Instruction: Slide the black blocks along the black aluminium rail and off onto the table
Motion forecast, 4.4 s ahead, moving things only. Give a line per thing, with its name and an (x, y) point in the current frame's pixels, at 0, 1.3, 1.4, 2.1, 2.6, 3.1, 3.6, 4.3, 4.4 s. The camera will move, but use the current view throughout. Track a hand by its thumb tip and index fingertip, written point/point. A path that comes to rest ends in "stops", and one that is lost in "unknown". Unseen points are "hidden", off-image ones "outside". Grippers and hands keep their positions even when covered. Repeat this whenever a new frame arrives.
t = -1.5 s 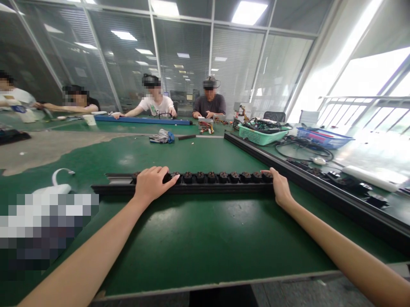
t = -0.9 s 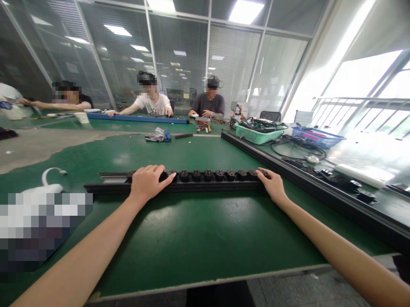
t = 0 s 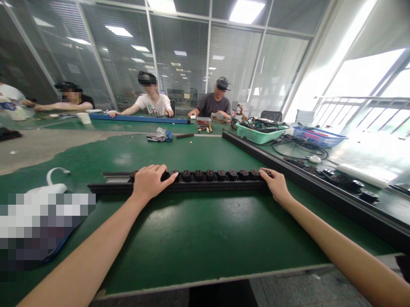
black socket block: (265, 175) (266, 173) (266, 174) (269, 173) (272, 173) (275, 173) (276, 174) (286, 173) (285, 174)
right hand: (260, 171)/(259, 169) (259, 172)/(259, 175) (260, 172)/(259, 175) (261, 172)/(261, 176) (263, 172)/(263, 175) (265, 173)/(266, 175) (268, 172)/(268, 175) (279, 172)/(285, 171) (278, 173)/(283, 172)

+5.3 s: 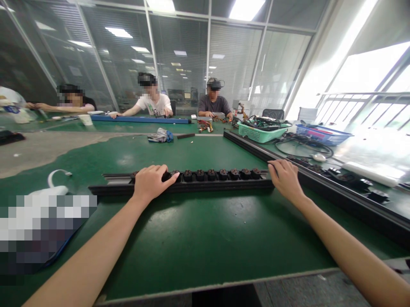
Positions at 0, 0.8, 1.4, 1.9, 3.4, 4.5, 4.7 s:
black socket block: (256, 174) (255, 174) (256, 174) (256, 174) (263, 175) (271, 175) (271, 174)
right hand: (270, 167)/(266, 163) (254, 174)/(246, 171) (255, 173)/(249, 166) (255, 173)/(249, 170) (262, 173)/(256, 170) (269, 172)/(262, 169) (270, 172)/(263, 169)

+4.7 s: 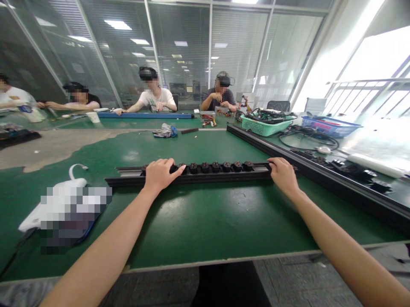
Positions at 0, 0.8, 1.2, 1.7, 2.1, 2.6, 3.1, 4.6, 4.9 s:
black socket block: (273, 166) (280, 166) (285, 166) (284, 168) (288, 172) (293, 179) stops
right hand: (272, 164)/(265, 162) (278, 164)/(271, 161) (286, 163)/(280, 160) (283, 167)/(277, 164) (289, 168)/(286, 169) (258, 168)/(251, 159) (251, 171)/(243, 162) (253, 171)/(245, 163) (255, 170)/(247, 163)

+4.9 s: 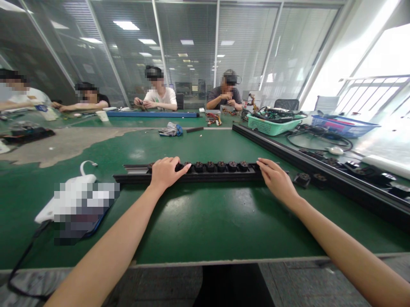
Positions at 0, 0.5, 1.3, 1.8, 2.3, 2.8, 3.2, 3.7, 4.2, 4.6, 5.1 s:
black socket block: (260, 167) (261, 167) (263, 167) (264, 167) (266, 168) (267, 168) (268, 168) (270, 168) (271, 168) stops
right hand: (262, 170)/(253, 163) (263, 169)/(256, 162) (262, 168)/(256, 164) (262, 167)/(256, 164) (263, 167)/(258, 164) (264, 167)/(259, 165) (264, 167)/(260, 165) (266, 167)/(261, 165) (267, 167)/(263, 165) (268, 167)/(264, 165) (271, 167)/(266, 165)

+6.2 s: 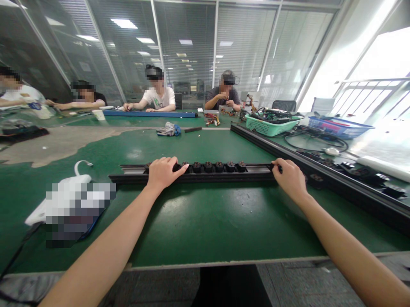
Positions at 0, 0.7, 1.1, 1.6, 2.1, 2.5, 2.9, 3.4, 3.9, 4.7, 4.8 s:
black socket block: (279, 168) (285, 167) (288, 167) (290, 167) (291, 169) (293, 173) (294, 174) (297, 176) stops
right hand: (277, 166)/(272, 165) (283, 166)/(279, 164) (286, 166)/(283, 164) (288, 166)/(285, 164) (292, 166)/(290, 162) (294, 171)/(291, 168) (287, 160)/(291, 154) (242, 181)/(236, 163) (245, 179)/(238, 163) (244, 179)/(237, 166) (243, 179)/(237, 167)

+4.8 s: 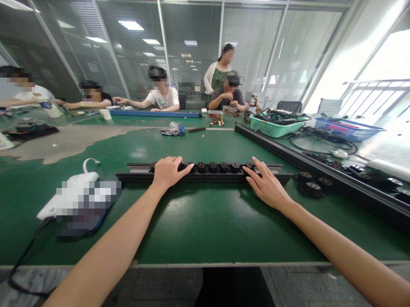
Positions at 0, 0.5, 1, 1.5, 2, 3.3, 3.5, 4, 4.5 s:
black socket block: (249, 169) (249, 169) (250, 168) (251, 168) (255, 169) (257, 168) (258, 168) stops
right hand: (248, 180)/(242, 167) (249, 180)/(243, 167) (251, 178)/(244, 166) (252, 178)/(245, 167) (254, 177)/(247, 167) (257, 175)/(250, 165) (257, 174)/(250, 165) stops

